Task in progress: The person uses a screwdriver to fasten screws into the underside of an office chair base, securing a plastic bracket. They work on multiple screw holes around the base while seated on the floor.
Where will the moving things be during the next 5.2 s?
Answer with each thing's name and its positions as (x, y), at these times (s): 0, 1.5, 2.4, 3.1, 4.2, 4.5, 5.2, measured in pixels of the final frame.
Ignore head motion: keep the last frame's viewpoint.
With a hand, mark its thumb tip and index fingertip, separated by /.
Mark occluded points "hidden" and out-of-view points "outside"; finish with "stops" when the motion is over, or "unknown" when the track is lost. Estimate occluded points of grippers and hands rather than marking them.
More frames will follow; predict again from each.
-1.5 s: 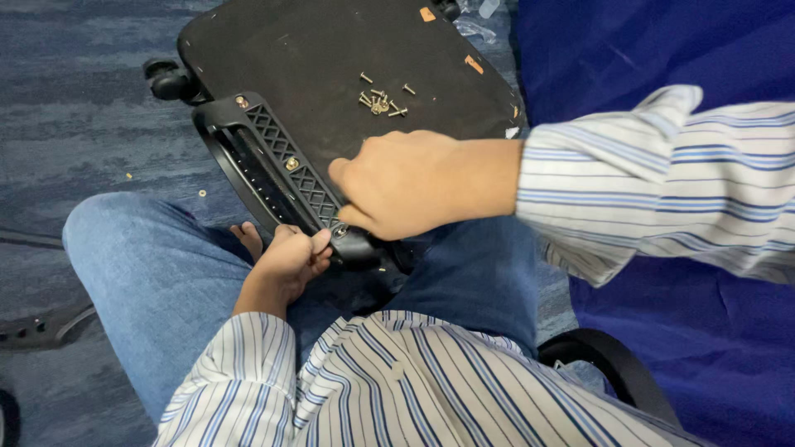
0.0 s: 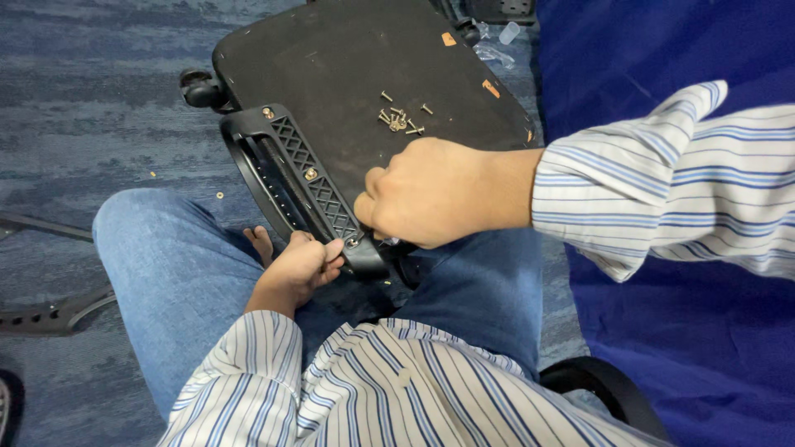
screwdriver with dark red handle: (376, 228) (377, 223) (335, 141) (335, 141) (325, 144) (293, 147) hidden
left hand: (338, 242)/(328, 241) (335, 239)/(326, 238) (336, 223)/(300, 179) (337, 222)/(302, 179) (338, 222)/(306, 180) (338, 226)/(305, 183) (327, 237)/(303, 189)
right hand: (390, 233)/(391, 206) (369, 213)/(407, 206) (344, 153)/(344, 124) (341, 153)/(341, 126) (334, 156)/(327, 123) (330, 146)/(274, 125) (277, 146)/(272, 114)

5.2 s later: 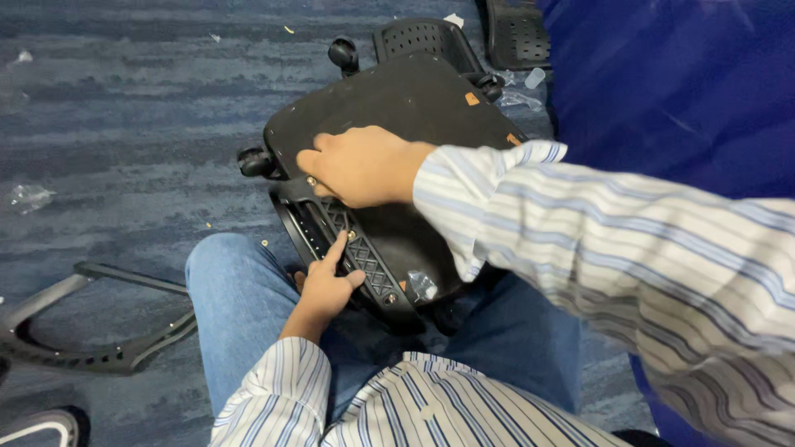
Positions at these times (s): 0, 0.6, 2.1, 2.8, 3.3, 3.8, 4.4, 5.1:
right hand: (324, 196)/(322, 171) (339, 216)/(318, 189) (316, 206)/(318, 184) (341, 197)/(315, 172) (312, 195)/(320, 176) (335, 186)/(340, 158) (359, 198)/(331, 168) (330, 216)/(336, 190)

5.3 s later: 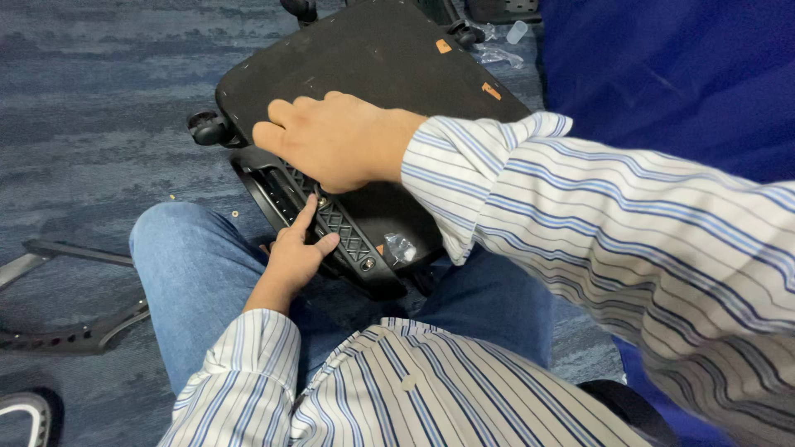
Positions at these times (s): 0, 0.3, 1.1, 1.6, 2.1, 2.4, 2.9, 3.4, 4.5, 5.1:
right hand: (305, 169)/(282, 139) (314, 167)/(286, 133) (291, 167)/(295, 141) (286, 180)/(289, 153) (294, 165)/(284, 142) (322, 172)/(292, 133) (301, 162)/(286, 123) (331, 154)/(296, 125) (299, 148)/(299, 119) (298, 144)/(303, 116)

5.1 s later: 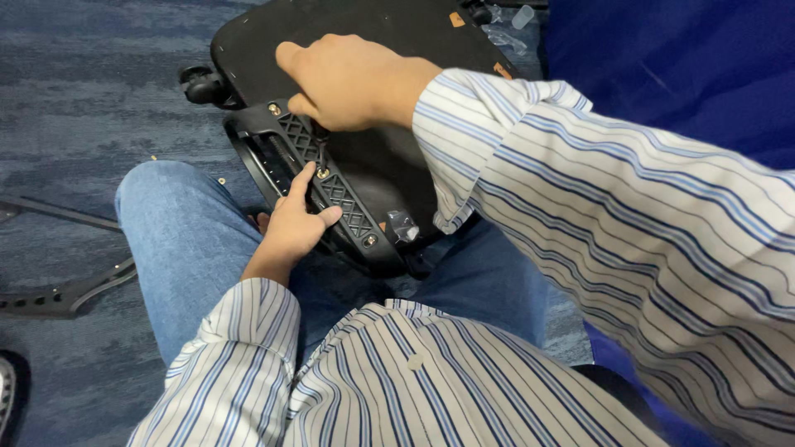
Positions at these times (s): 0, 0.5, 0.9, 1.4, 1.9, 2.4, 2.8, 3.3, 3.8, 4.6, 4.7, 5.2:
screwdriver with dark red handle: (320, 134) (324, 121) (320, 138) (317, 133) (314, 126) (310, 119) (304, 150) (300, 148) (305, 124) stops
left hand: (338, 213)/(307, 165) (339, 213)/(307, 165) (339, 212)/(307, 165) (336, 208)/(291, 163) (324, 185)/(303, 184) (327, 185)/(295, 184) (328, 182)/(290, 182) (323, 178)/(282, 172) (325, 182)/(285, 183) (327, 184)/(280, 181) stops
right hand: (305, 108)/(312, 78) (328, 115)/(311, 67) (297, 111)/(304, 77) (314, 133)/(296, 85) (310, 136)/(274, 105) (327, 118)/(290, 87) (295, 138)/(288, 87) (289, 137)/(278, 103) (314, 128)/(293, 100) (281, 126)/(265, 87) (290, 109)/(295, 80) (311, 128)/(300, 98)

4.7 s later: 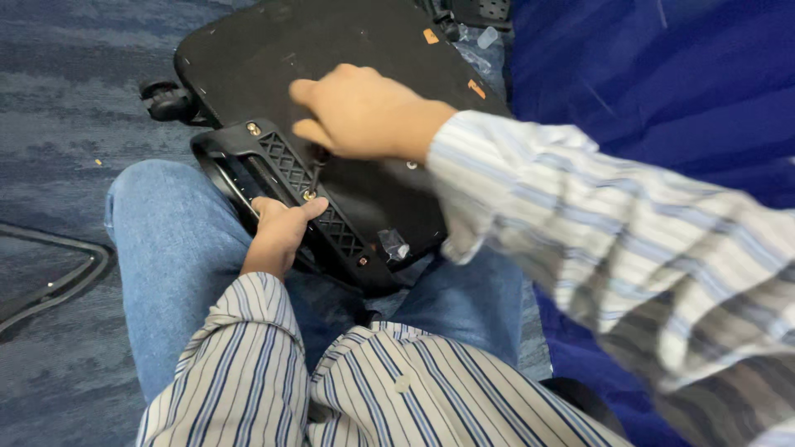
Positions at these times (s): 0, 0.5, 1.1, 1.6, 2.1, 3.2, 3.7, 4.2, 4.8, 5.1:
screwdriver with dark red handle: (320, 151) (324, 151) (308, 150) (319, 156) (330, 162) (304, 159) (310, 177) (308, 171) (306, 165) (312, 177)
right hand: (304, 134)/(310, 107) (325, 154)/(319, 126) (319, 159)/(295, 133) (308, 135)/(324, 110) (323, 150)/(335, 126) (322, 164)/(292, 139) (294, 161)/(301, 134) (303, 178)/(301, 156) (323, 176)/(307, 146) (308, 168)/(312, 139)

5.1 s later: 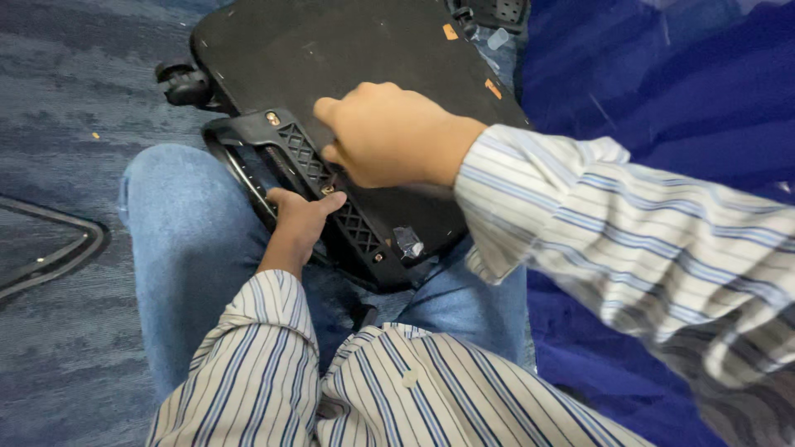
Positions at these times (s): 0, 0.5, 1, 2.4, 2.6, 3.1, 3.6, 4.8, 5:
screwdriver with dark red handle: (337, 169) (334, 160) (348, 151) (340, 149) (334, 167) (338, 155) (337, 174) (334, 155) (335, 169)
left hand: (341, 197)/(269, 194) (338, 197)/(267, 196) (336, 198)/(274, 198) (339, 200)/(266, 196) (341, 200)/(273, 191) (340, 198)/(269, 192) (342, 201)/(268, 191) (336, 208)/(290, 196) (336, 207)/(287, 194)
right hand: (334, 159)/(340, 129) (339, 158)/(326, 136) (374, 161)/(343, 125) (354, 155)/(327, 117) (339, 168)/(326, 138) (347, 164)/(318, 119) (325, 158)/(343, 138) (350, 164)/(332, 136) (331, 159)/(345, 140)

